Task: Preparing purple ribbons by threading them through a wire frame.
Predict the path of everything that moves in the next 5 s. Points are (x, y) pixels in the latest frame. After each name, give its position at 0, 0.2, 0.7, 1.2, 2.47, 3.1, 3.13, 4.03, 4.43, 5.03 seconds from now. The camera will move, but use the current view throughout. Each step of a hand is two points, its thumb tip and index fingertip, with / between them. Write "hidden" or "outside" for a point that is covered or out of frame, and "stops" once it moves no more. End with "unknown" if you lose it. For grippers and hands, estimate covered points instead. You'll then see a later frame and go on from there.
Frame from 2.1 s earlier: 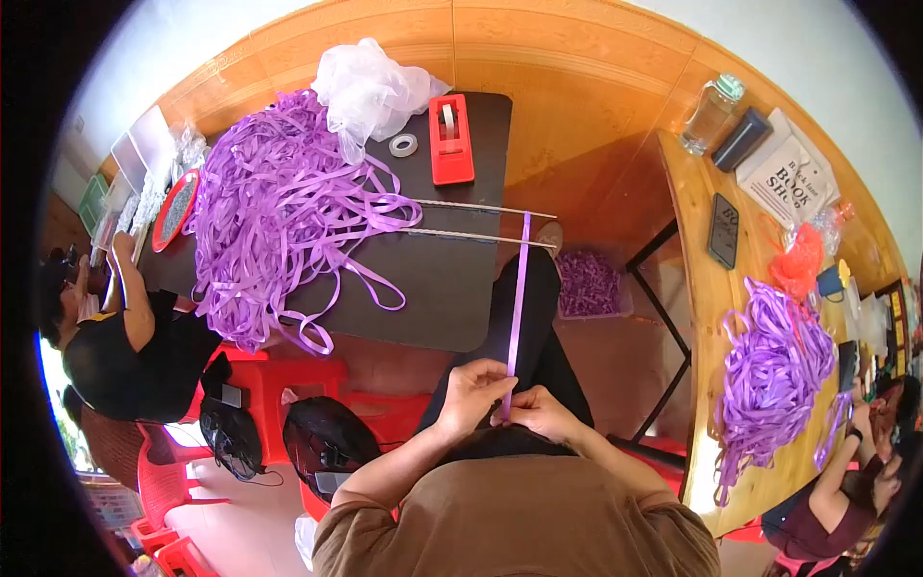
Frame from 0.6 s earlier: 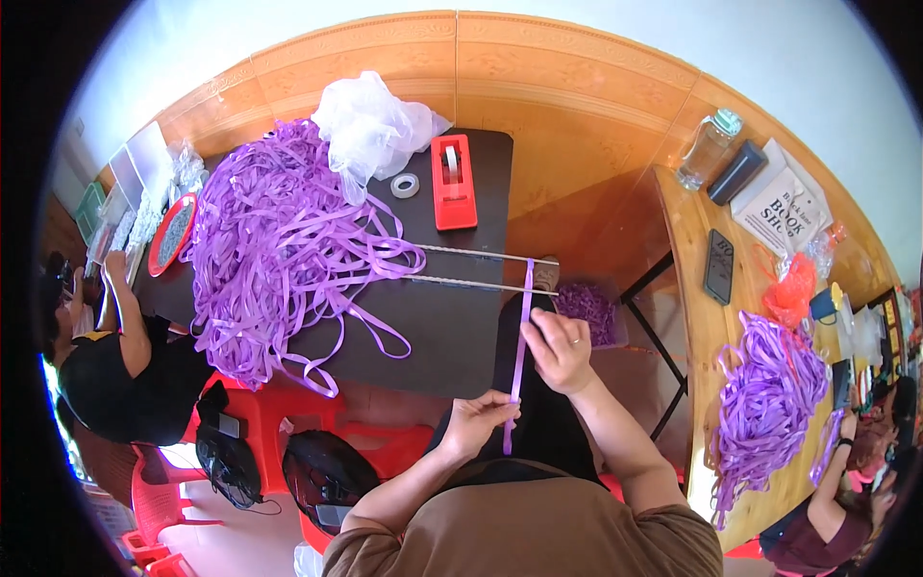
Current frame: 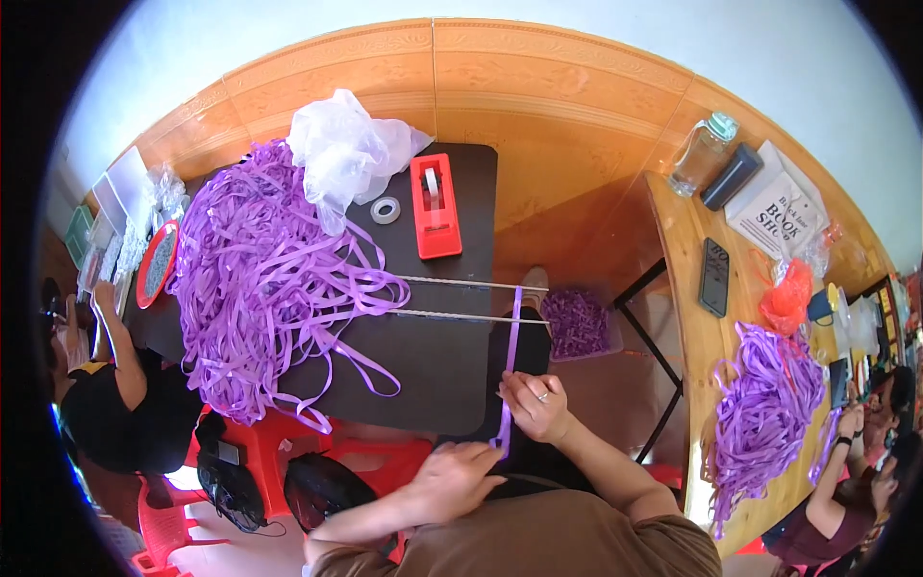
purple ribbon: (509, 372) (513, 371) (512, 363) (509, 371) (535, 328) (515, 287) (516, 290) (513, 317) (513, 338) (514, 346)
left hand: (501, 474)/(503, 453) (481, 346)/(485, 332) (517, 302)/(529, 287) (517, 303)/(527, 285) (474, 285)/(476, 274) (489, 476)/(512, 454) (495, 470)/(513, 444) (516, 341)/(526, 339) (509, 384)/(522, 385) (510, 409)/(520, 413)
right hand: (508, 397)/(507, 388) (511, 395)/(511, 389) (509, 398)/(509, 391) (505, 420)/(502, 413) (552, 301)/(540, 292) (512, 267)/(510, 274) (511, 273)/(509, 281) (515, 357)/(511, 369) (530, 357)/(523, 359) (512, 366)/(510, 377)

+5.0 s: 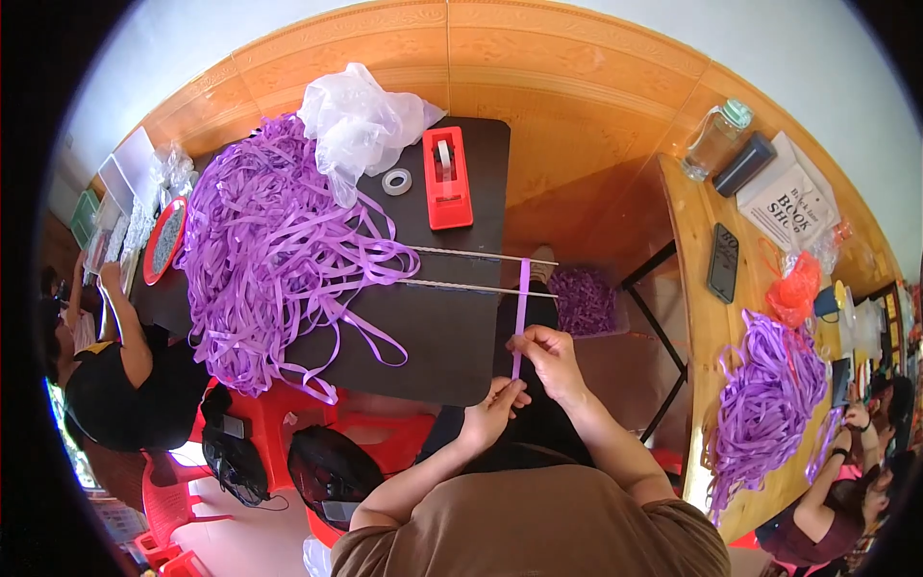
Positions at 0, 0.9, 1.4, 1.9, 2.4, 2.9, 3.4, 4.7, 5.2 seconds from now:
purple ribbon: (521, 320) (523, 329) (528, 264) (524, 282) (518, 283) (520, 288) (521, 280) hidden (525, 302)
left hand: (515, 384)/(524, 388) (520, 392)/(526, 384) (537, 328)/(532, 308) (522, 278)/(511, 257) (524, 288)/(530, 276) (531, 309)/(527, 293) (518, 301)/(532, 298) (502, 287)/(536, 292) (501, 293)/(534, 297)
right hand: (518, 340)/(516, 351) (527, 373)/(521, 356) (524, 233)/(525, 236) (525, 265)/(522, 270) (529, 310)/(525, 288) (523, 314)/(517, 315) (523, 314)/(519, 319) (454, 196)/(455, 202) (465, 224)/(472, 228)

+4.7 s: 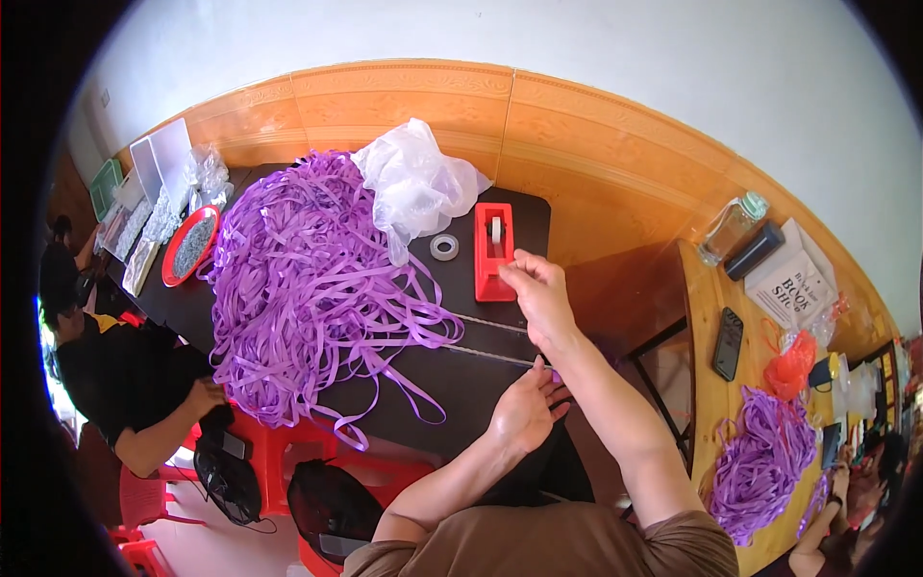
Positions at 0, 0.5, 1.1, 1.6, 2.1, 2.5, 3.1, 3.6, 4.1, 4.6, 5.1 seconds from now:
right hand: (501, 271)/(501, 276) (505, 297)/(511, 302) (566, 360)/(577, 359) (558, 361)/(566, 359) (550, 362)/(568, 358) (560, 354)/(584, 355) (580, 354)/(560, 360) (549, 362)/(543, 363) (543, 359)/(536, 344) (561, 363)/(552, 330) (581, 338)/(549, 323)

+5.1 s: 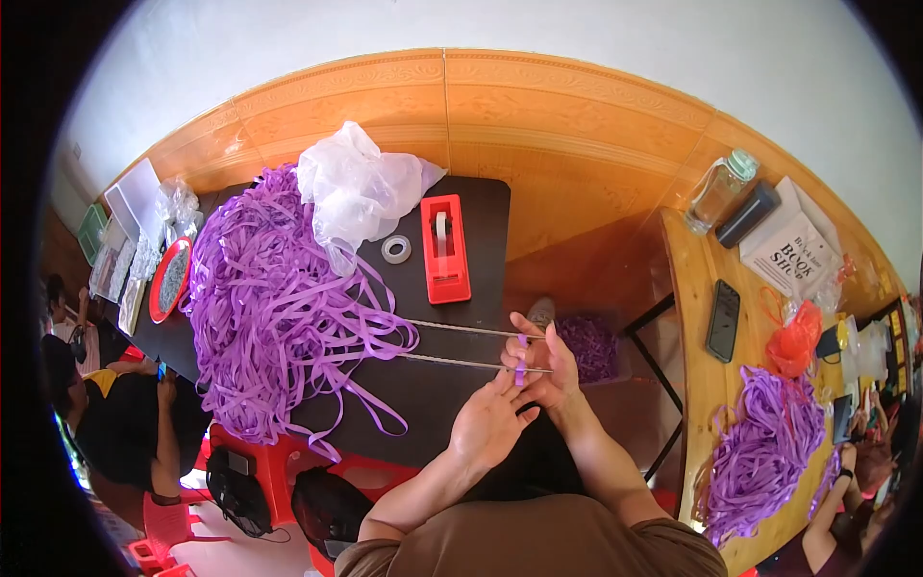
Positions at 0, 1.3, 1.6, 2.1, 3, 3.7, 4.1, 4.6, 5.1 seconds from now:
purple ribbon: (521, 359) (520, 358) (570, 363) hidden hidden hidden hidden hidden hidden
purple ribbon: hidden hidden hidden hidden hidden (433, 366) (530, 413) (604, 375) (607, 404)
left hand: (498, 376)/(528, 367) (504, 381)/(529, 373) (533, 419)/(551, 404) (523, 455)/(544, 441) (446, 480)/(470, 477) (425, 458)/(445, 455) (463, 424)/(416, 358) (595, 456)/(583, 396) (570, 437)/(581, 443)
right hand: (549, 331)/(514, 317) (518, 346)/(518, 329) (574, 346)/(572, 334) (616, 323)/(619, 316) (432, 347)/(431, 351) (529, 363)/(522, 366) (630, 445)/(618, 441) (671, 372)/(652, 333) (658, 335)/(658, 335)

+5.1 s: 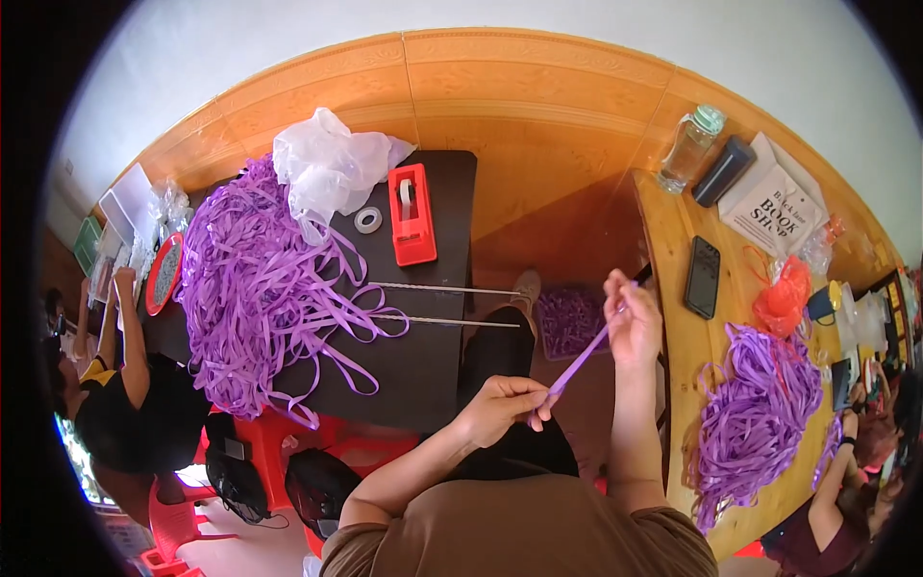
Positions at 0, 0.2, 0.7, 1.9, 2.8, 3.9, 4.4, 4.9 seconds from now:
purple ribbon: (580, 361) (546, 376) (533, 394) (509, 368) (512, 405) (492, 409) (485, 409) (472, 412)
left hand: (541, 394)/(554, 401) (537, 380)/(552, 389) (525, 381)/(543, 392) (439, 370)/(467, 377) (504, 411)/(520, 371) (501, 370)/(499, 383) (495, 378)/(491, 388) (458, 362)/(457, 379)
right hand: (630, 290)/(630, 289) (577, 340)/(579, 333) (547, 376)/(539, 366) (565, 349)/(554, 345) (531, 407)/(513, 391) (516, 374)/(514, 368) (508, 387)/(502, 362) (534, 378)/(535, 362)

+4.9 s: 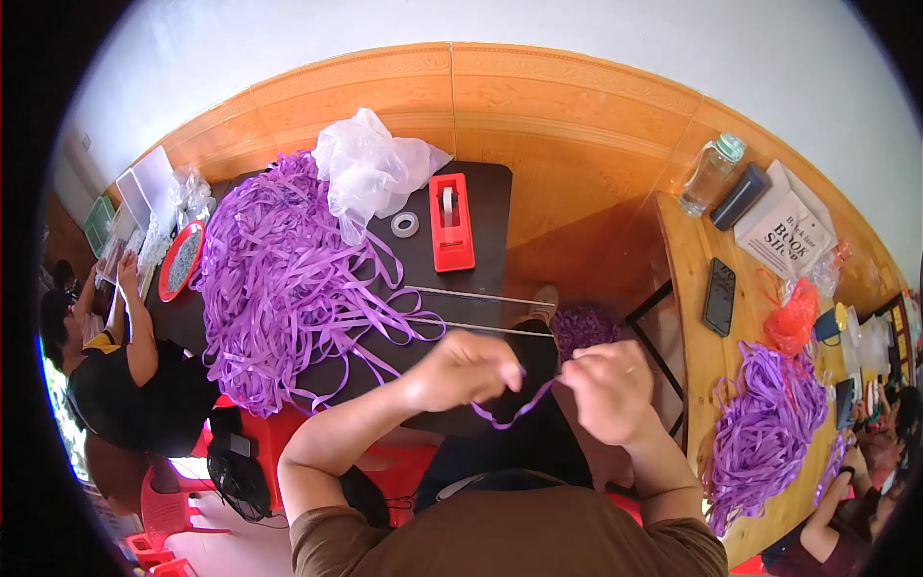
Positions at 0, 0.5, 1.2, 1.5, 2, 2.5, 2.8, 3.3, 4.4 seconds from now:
purple ribbon: (516, 413) (485, 328) (481, 349) (492, 362) (503, 356) (495, 356) (489, 356) (486, 359) (473, 359)
left hand: (505, 365)/(502, 381) (249, 293)/(259, 283) (268, 320)/(278, 308) (258, 325)/(268, 318) (256, 333)/(262, 325) (256, 332)/(266, 329) (264, 335)/(267, 325) (270, 337)/(268, 324) (289, 337)/(290, 325)
right hand: (577, 382)/(581, 366) (739, 346)/(737, 334) (725, 356)/(725, 347) (721, 358)/(720, 353) (718, 351)/(714, 344) (713, 352)/(709, 346) (713, 353)/(709, 347) stops

